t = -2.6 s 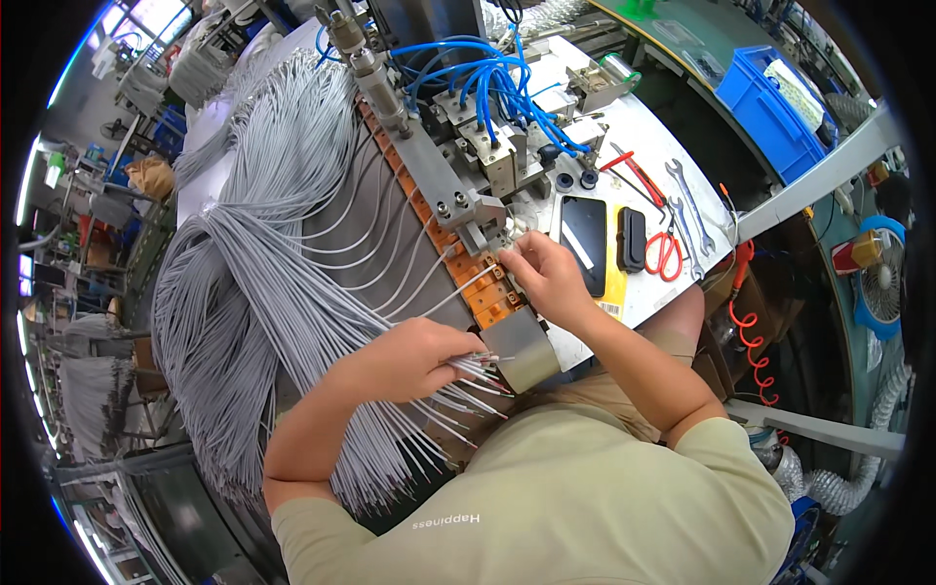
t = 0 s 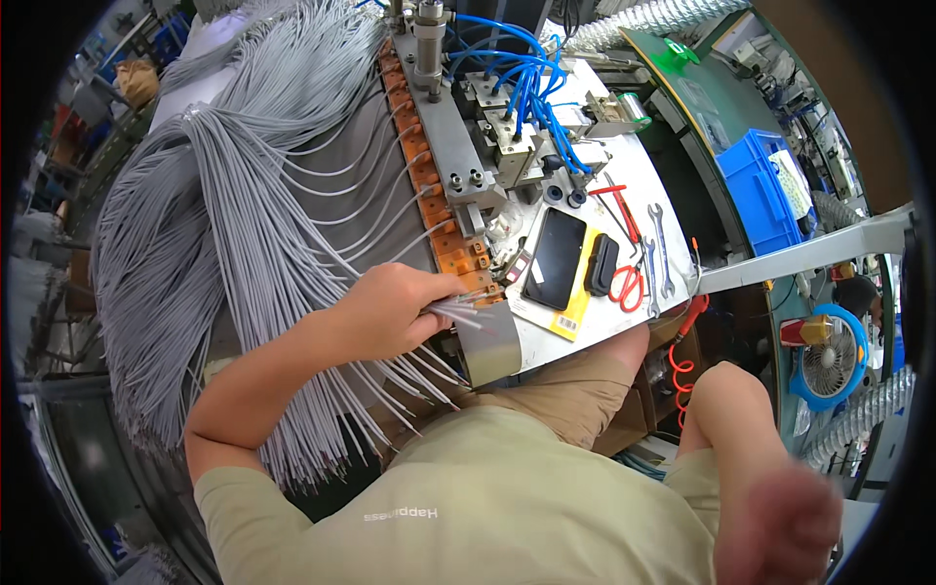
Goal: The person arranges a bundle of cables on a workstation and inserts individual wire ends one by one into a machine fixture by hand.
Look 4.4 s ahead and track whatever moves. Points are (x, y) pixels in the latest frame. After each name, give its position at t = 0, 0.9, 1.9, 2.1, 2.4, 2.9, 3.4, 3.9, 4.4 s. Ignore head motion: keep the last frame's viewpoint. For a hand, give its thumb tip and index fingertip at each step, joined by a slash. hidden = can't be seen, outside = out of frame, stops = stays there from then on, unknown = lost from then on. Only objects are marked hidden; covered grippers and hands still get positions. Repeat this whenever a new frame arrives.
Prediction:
bunch of gray cables: (442, 309) (414, 287) (423, 326) (426, 309) (429, 311) (426, 319) (427, 321) (427, 313) (407, 286)
gray cable: hidden (479, 271) (457, 265) (489, 256) (496, 258) (491, 252) (492, 255) (489, 254) (466, 242)
left hand: (439, 320)/(458, 301) (435, 295)/(439, 274) (424, 319)/(449, 298) (433, 307)/(457, 288) (435, 302)/(452, 279) (434, 306)/(445, 285) (434, 308)/(445, 285) (435, 304)/(450, 280) (441, 292)/(444, 282)

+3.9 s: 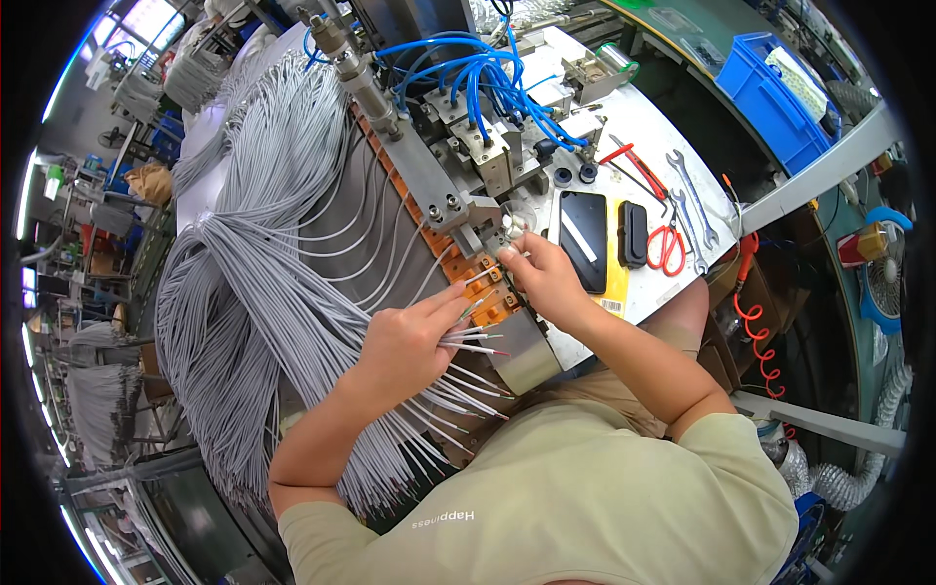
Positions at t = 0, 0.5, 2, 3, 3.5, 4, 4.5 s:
bunch of gray cables: (453, 338) (425, 319) (428, 328) (456, 337) (454, 328) stops
gray cable: (472, 279) (418, 292) stops
gray cable: hidden (444, 301) (459, 308) (476, 280) stops
left hand: (459, 327)/(466, 302) (458, 317)/(461, 305) (446, 305)/(450, 287) (452, 344)/(459, 321) (452, 339)/(459, 314) stops
right hand: (500, 254)/(510, 262) (494, 323)/(496, 310) (479, 283)/(491, 278) (497, 247)/(508, 260) (498, 252)/(508, 260) (499, 251)/(511, 255) (497, 251)/(510, 252)

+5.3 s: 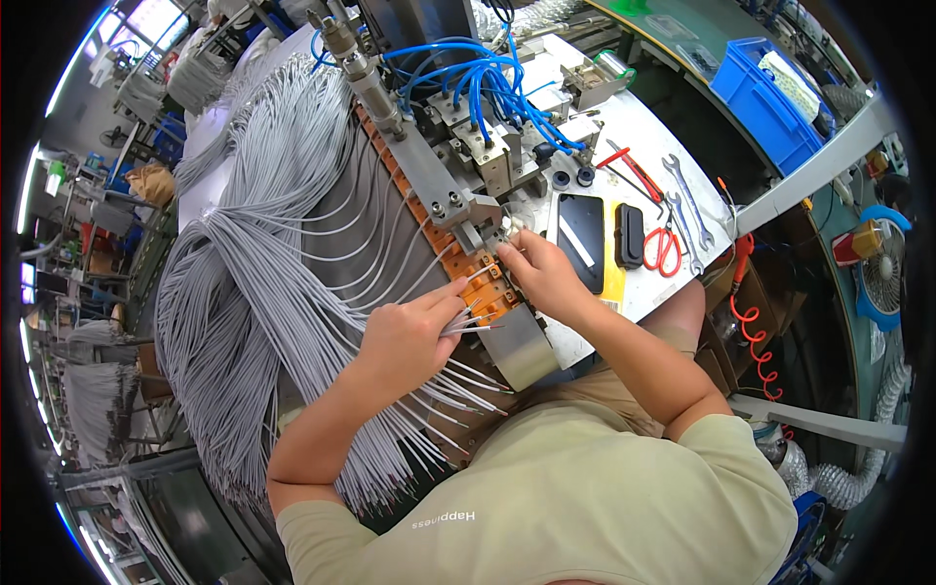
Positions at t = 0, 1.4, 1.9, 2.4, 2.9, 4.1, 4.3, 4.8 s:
bunch of gray cables: (455, 325) (435, 321) (439, 326) (459, 320) (428, 307) (450, 349) (456, 328) (441, 304)
gray cable: (477, 273) (436, 266) (436, 266) (436, 266) (436, 266) (436, 266) (436, 266) hidden
gray cable: hidden (459, 308) (470, 273) (472, 278) (408, 257) stops
gray cable: hidden hidden hidden hidden (447, 294) (456, 288) (463, 283) (432, 262)
left hand: (451, 333)/(457, 308) (461, 310)/(464, 304) (457, 315)/(458, 291) (459, 323)/(462, 301) (450, 309)/(457, 296) (458, 336)/(465, 315) (461, 342)/(470, 323) (457, 309)/(462, 290)
right hand: (500, 249)/(510, 257) (474, 304)/(480, 301) (498, 252)/(510, 254) (495, 251)/(505, 261) (490, 309)/(492, 301) (498, 257)/(508, 258) (494, 254)/(503, 258) (518, 252)/(525, 264)

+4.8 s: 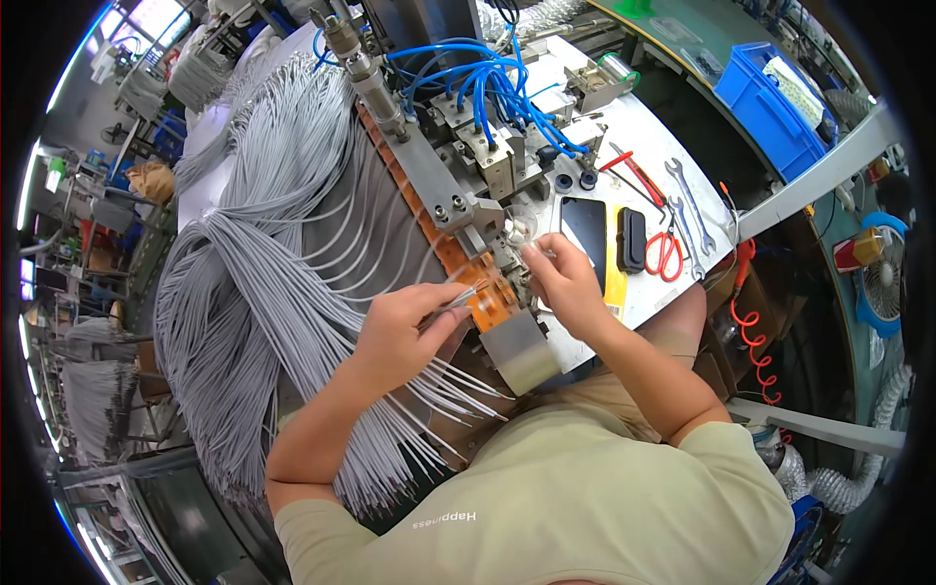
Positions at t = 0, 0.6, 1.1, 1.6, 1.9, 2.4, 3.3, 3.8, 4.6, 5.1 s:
bunch of gray cables: (443, 307) (436, 313) (436, 311) (440, 321) (432, 315) (463, 370) (446, 309) (434, 305) (442, 321) (453, 329)
gray cable: hidden (459, 306) (460, 307) (458, 315) (459, 312) (454, 298) (474, 282) (439, 274) stops
gray cable: hidden hidden hidden hidden hidden hidden hidden (453, 294) (466, 310) (462, 289)
left hand: (458, 312)/(464, 294) (456, 312)/(453, 296) (454, 313)/(455, 295) (456, 319)/(458, 306) (455, 318)/(461, 306) (469, 365)/(488, 352) (445, 315)/(455, 290) (458, 308)/(462, 291) (462, 324)/(467, 317) (460, 330)/(468, 313)
right hand: (520, 255)/(527, 267) (481, 315)/(480, 299) (476, 315)/(475, 302) (480, 316)/(480, 305) (484, 315)/(487, 301) (503, 259)/(512, 268) (500, 254)/(508, 263) (488, 313)/(496, 303) (482, 316)/(483, 301) (500, 265)/(511, 261)

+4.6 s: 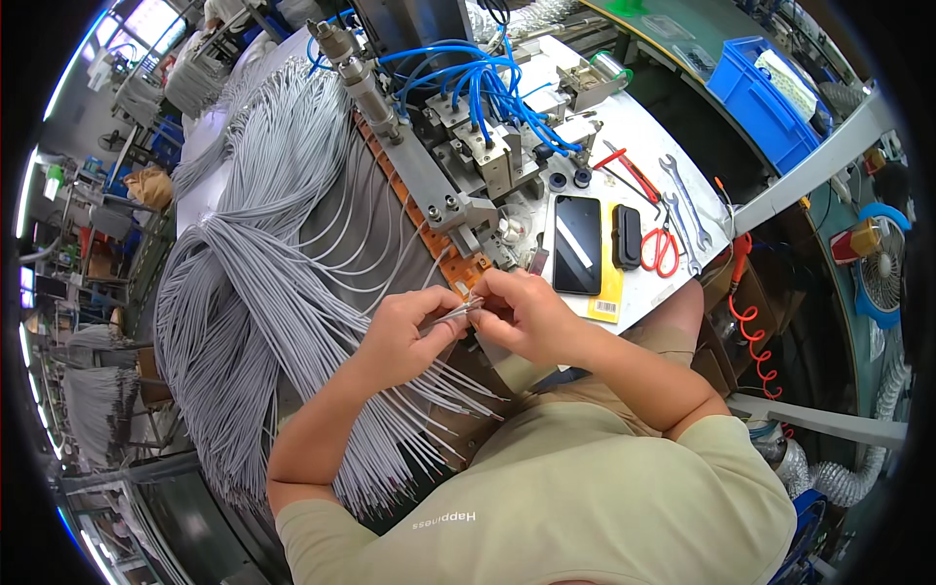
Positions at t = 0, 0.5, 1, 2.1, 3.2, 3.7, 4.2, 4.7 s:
gray cable: (462, 309) (459, 288) (475, 276) (431, 267) stops
gray cable: hidden hidden hidden (456, 303) (447, 304) (470, 281) stops
left hand: (459, 323)/(464, 316) (457, 328)/(465, 311) (462, 318)/(466, 299) (453, 311)/(455, 296) (450, 315)/(459, 311) (456, 319)/(463, 301) (445, 309)/(451, 295) (447, 309)/(454, 291)
right hand: (479, 315)/(480, 299) (496, 264)/(507, 260) (498, 254)/(505, 264) (477, 310)/(478, 299) (473, 314)/(480, 306) (505, 258)/(512, 264) (499, 255)/(508, 267) (499, 252)/(507, 260)

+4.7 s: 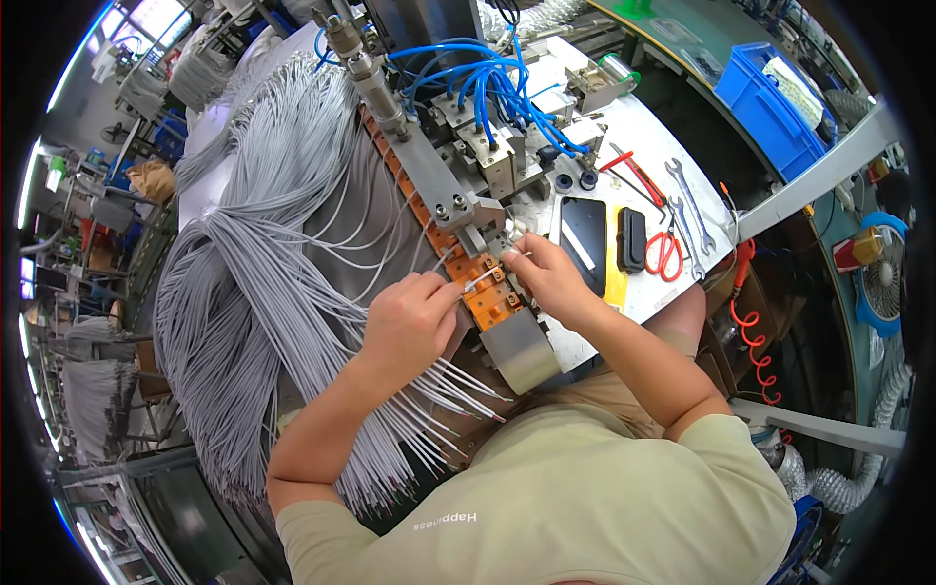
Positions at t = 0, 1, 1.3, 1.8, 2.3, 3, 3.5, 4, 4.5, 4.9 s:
bunch of gray cables: (430, 314) (435, 314) (437, 310) (435, 313) (437, 335) (441, 319) hidden hidden hidden hidden
gray cable: (480, 278) (437, 266) stops
gray cable: hidden (458, 298) (460, 293) (458, 298) (474, 285) (479, 277) (438, 266) stops
gray cable: hidden hidden hidden hidden hidden hidden (468, 297) (468, 305) (471, 292) (478, 276)
right hand: (503, 253)/(510, 261) (483, 300)/(480, 286) (485, 299)/(480, 287) (479, 305)/(478, 290) (495, 269)/(506, 265) (507, 250)/(515, 260) (487, 306)/(487, 294) (484, 315)/(483, 299) (488, 279)/(497, 269) (503, 255)/(511, 263)

